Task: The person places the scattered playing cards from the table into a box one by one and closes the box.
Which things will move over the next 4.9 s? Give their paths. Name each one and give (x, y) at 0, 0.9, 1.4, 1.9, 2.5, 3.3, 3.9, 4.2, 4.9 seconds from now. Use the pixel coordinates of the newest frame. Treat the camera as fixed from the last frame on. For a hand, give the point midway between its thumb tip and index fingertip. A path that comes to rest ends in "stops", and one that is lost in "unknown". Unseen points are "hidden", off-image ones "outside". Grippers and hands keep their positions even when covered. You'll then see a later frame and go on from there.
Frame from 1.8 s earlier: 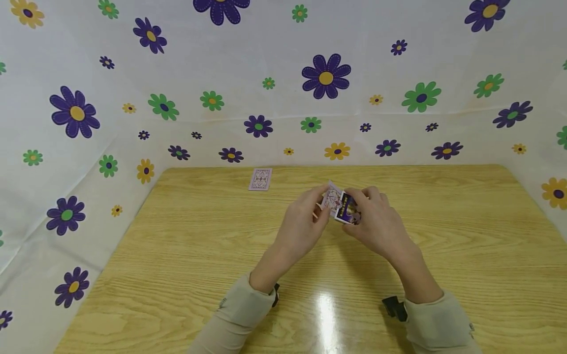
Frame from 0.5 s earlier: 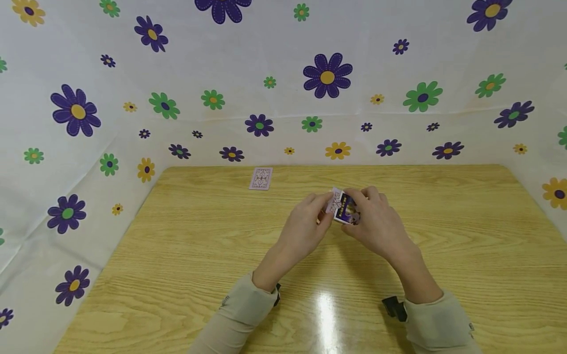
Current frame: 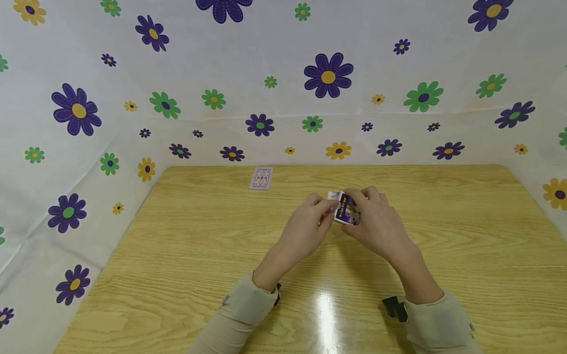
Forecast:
playing card with pink patterned back: (261, 178) (261, 178) (269, 174) (269, 179) (268, 195) (286, 209) (306, 187) (317, 187) (321, 197)
left hand: (324, 206) (305, 191) (265, 177) (258, 189) (256, 201) (271, 201) (283, 185) (290, 184) (297, 185)

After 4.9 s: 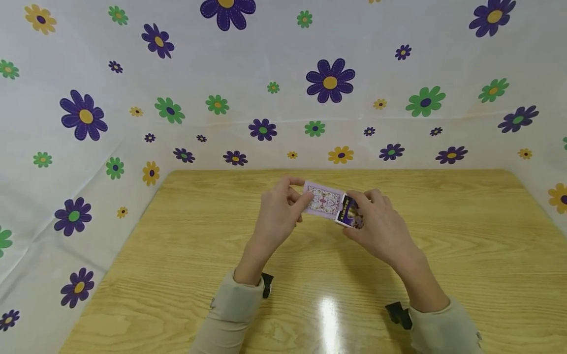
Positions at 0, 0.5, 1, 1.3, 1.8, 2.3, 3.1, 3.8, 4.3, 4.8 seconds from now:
purple playing card box: (352, 212) (351, 213) (351, 214) (351, 213) (350, 213) (350, 212) (351, 211) (351, 209) (352, 199) (341, 201)
playing card with pink patterned back: (323, 201) (327, 202) (332, 204) (333, 204) (335, 205) (338, 204) (339, 204) hidden hidden hidden
left hand: (299, 189) (303, 189) (309, 191) (312, 192) (315, 197) (322, 200) (326, 207) (327, 208) (323, 200) (313, 190)
right hand: (334, 210) (333, 211) (333, 211) (333, 211) (333, 210) (334, 209) (334, 208) (333, 208) (335, 198) (334, 190)

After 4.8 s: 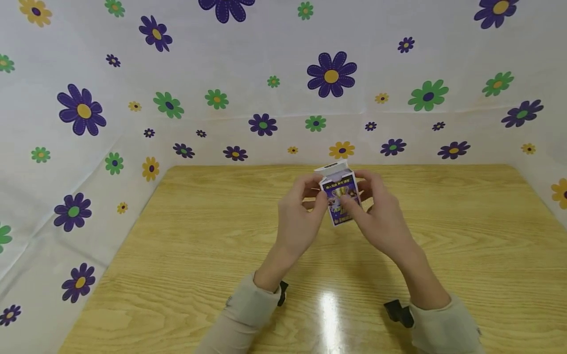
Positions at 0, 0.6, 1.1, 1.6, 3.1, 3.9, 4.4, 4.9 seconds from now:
purple playing card box: (342, 198) (338, 204) (337, 202) (337, 204) (337, 210) stops

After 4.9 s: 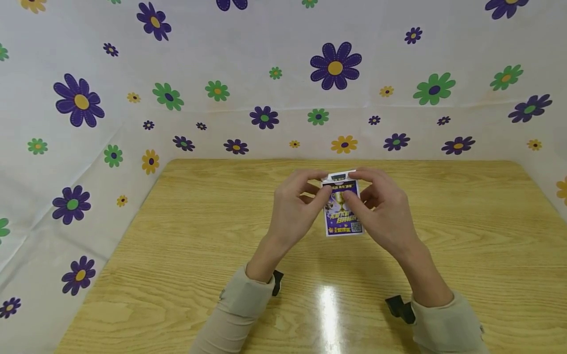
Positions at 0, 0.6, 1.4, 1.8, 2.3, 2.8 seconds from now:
purple playing card box: (342, 207) (342, 207) (337, 196) (335, 190) (331, 190) (331, 195)

